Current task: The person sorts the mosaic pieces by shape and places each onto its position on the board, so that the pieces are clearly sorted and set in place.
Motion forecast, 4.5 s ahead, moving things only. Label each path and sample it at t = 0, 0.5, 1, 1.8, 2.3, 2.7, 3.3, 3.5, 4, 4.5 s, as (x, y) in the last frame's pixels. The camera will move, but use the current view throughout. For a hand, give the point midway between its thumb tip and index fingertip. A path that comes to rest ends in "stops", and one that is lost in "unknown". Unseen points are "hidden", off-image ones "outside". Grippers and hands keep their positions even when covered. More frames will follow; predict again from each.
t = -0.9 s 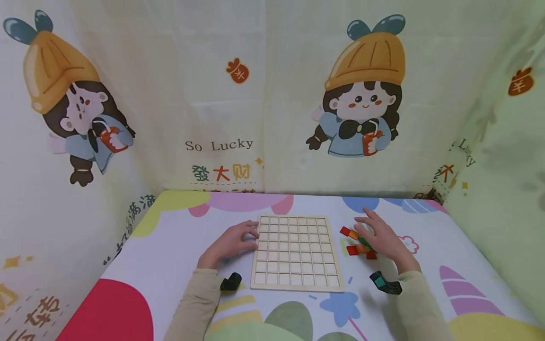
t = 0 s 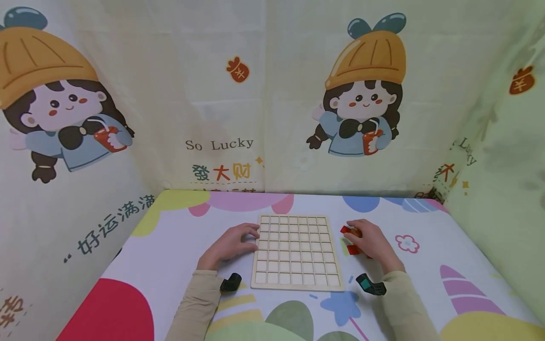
red square tile: (346, 230) (343, 230) (341, 229) (318, 225) (303, 228) (291, 232) (285, 236) stops
right hand: (347, 232) (344, 233) (341, 232) (317, 228) (302, 231) (290, 234) (284, 237) stops

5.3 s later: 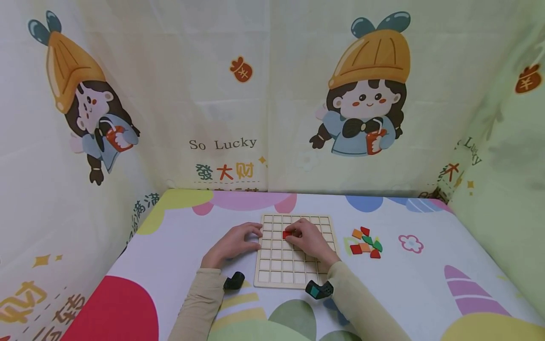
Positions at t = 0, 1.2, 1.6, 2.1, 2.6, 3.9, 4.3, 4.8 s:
orange square tile: (357, 234) (357, 234) (357, 234) (357, 234) (356, 233) (347, 232) stops
right hand: (285, 237) (328, 230) (348, 229) (355, 232) (359, 236) (348, 235) (348, 234) (346, 231)

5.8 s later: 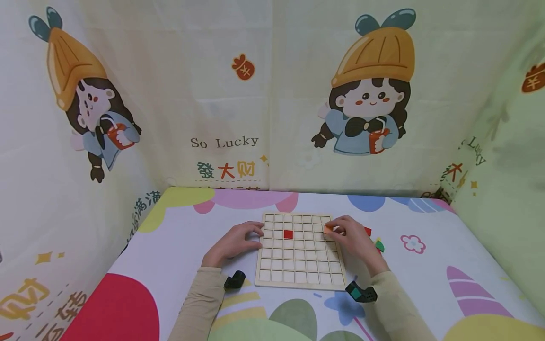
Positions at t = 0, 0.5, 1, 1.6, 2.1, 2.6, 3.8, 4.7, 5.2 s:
orange square tile: (327, 229) (315, 230) (304, 232) (299, 233) stops
right hand: (328, 232) (315, 232) (302, 234) (298, 235) (297, 235) (297, 236) (296, 236) (297, 236) (301, 234)

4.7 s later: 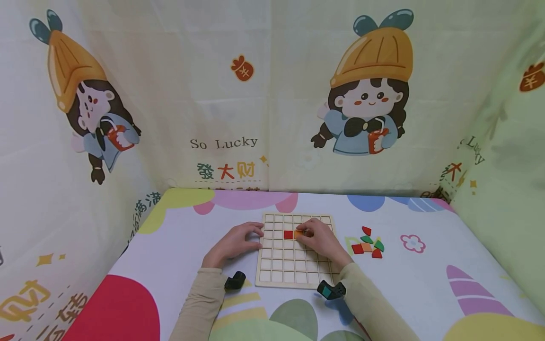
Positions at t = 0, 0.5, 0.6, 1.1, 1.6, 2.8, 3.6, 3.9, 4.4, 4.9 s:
right hand: (297, 236) (301, 234) (303, 233) (317, 234) (337, 239) (370, 254) stops

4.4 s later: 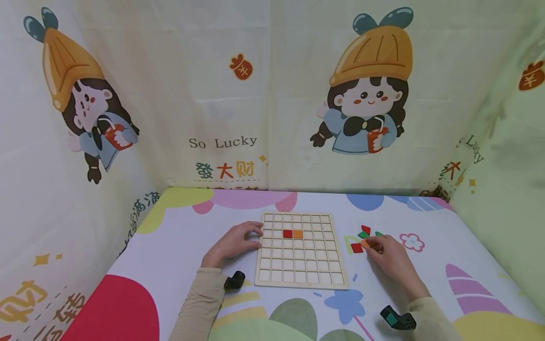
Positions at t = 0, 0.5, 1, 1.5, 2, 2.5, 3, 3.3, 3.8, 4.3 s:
orange square tile: (365, 243) (366, 244) (367, 245) (367, 244) (363, 241) (354, 236) (339, 230) (333, 229) (324, 228) (316, 229)
right hand: (369, 249) (369, 250) (368, 250) (368, 246) (364, 244) (353, 239) (340, 232) (332, 229) (323, 229) (315, 231)

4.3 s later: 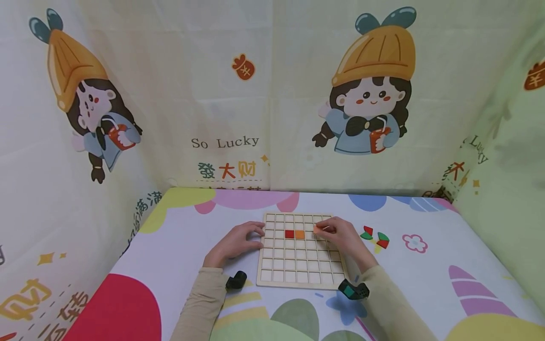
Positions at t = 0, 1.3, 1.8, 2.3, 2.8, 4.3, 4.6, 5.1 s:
right hand: (317, 231) (308, 236) (308, 236) (308, 236) (310, 236) (368, 249) (364, 249) (361, 251)

